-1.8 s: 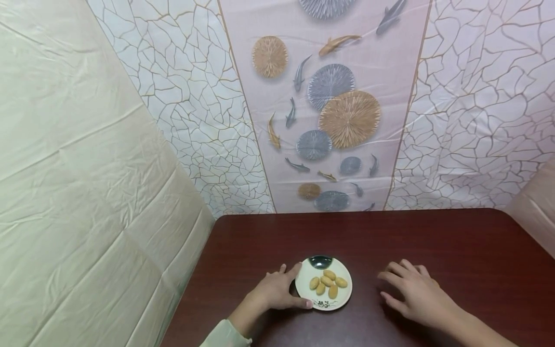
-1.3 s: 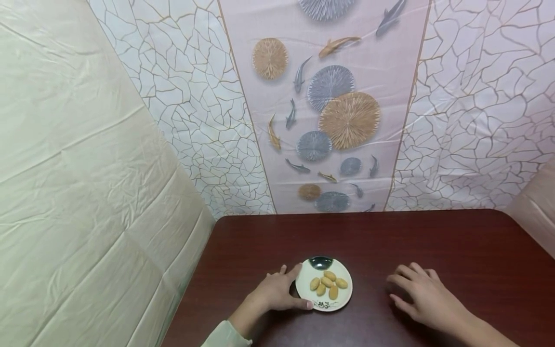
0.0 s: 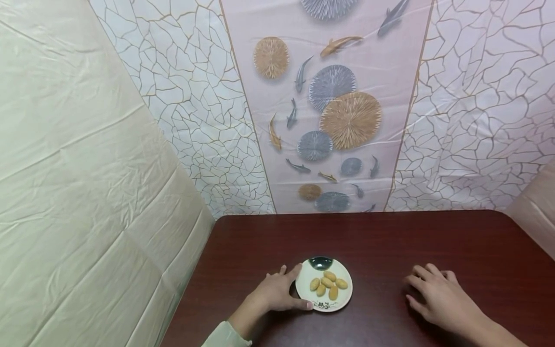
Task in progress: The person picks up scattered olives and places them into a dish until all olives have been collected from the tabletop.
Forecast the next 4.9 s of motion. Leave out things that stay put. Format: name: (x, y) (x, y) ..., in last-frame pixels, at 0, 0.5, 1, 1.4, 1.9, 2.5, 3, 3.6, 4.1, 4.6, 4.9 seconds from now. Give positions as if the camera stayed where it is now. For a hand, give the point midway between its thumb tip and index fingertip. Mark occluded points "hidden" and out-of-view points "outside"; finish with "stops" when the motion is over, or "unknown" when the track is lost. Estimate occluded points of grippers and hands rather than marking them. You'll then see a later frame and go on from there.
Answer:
yellow-green olive: hidden hidden hidden hidden hidden (429, 308) (423, 305) (408, 300) (394, 292) (382, 288) (376, 287)
right hand: (408, 290) (412, 292) (416, 290) (418, 291) (419, 297) (423, 302) (416, 298) (402, 298) (390, 292) (378, 289) (373, 287)

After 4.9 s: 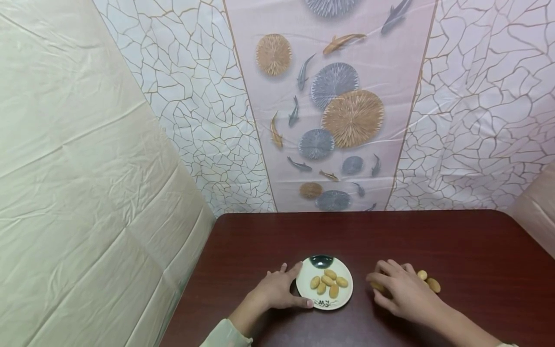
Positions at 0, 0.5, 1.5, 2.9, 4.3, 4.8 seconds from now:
yellow-green olive: (377, 285) (367, 282) (349, 275) (339, 271) stops
right hand: (373, 286) (365, 284) (348, 278) (345, 271) (373, 279) (387, 279)

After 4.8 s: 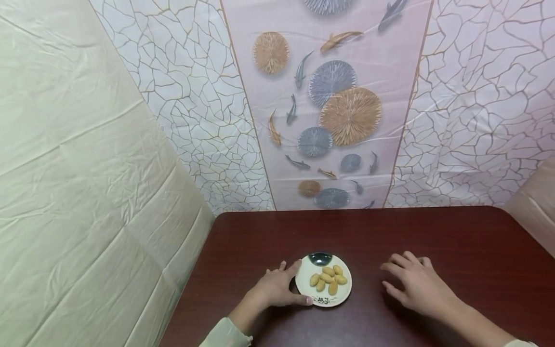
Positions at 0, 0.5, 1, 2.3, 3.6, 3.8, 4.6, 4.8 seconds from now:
yellow-green olive: hidden hidden hidden (417, 279) (417, 279) (416, 279) (407, 276) (401, 274)
right hand: (385, 276) (394, 277) (398, 278) (410, 277) (419, 278) (418, 279) (408, 277) (402, 275)

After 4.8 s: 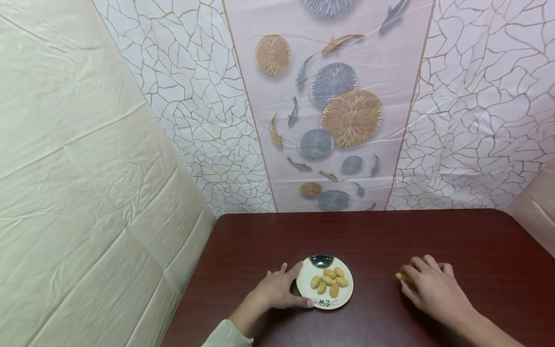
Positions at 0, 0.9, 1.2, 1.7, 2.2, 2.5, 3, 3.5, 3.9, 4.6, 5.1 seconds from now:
yellow-green olive: (402, 277) (383, 273) (375, 271) (365, 271) (356, 271) (351, 274) (340, 275) (331, 270) (329, 265) (328, 263) (322, 265)
right hand: (404, 277) (385, 274) (378, 273) (368, 271) (358, 273) (353, 275) (343, 276) (336, 271) (332, 265) stops

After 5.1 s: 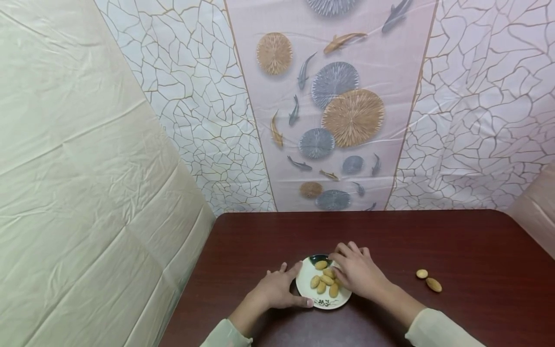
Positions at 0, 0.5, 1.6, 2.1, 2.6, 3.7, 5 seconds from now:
small yellow olive: (422, 274) (422, 274) (422, 274) (419, 276) (404, 273) (340, 272) (318, 272)
right hand: (334, 263) (345, 266) (415, 270) (417, 273) (403, 270) (342, 273) (340, 272)

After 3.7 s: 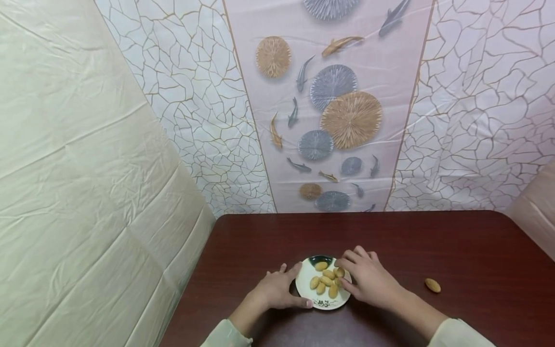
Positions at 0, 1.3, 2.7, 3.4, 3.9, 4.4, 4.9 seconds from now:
small yellow olive: (339, 273) (317, 273) (317, 273) (317, 273) (317, 273) (317, 273) hidden
brownish-yellow olive: (433, 285) (433, 285) (432, 284) (381, 277) (359, 274) (332, 275) hidden
right hand: (341, 273) (339, 272) (430, 282) (380, 276) (359, 274) (335, 275) unknown

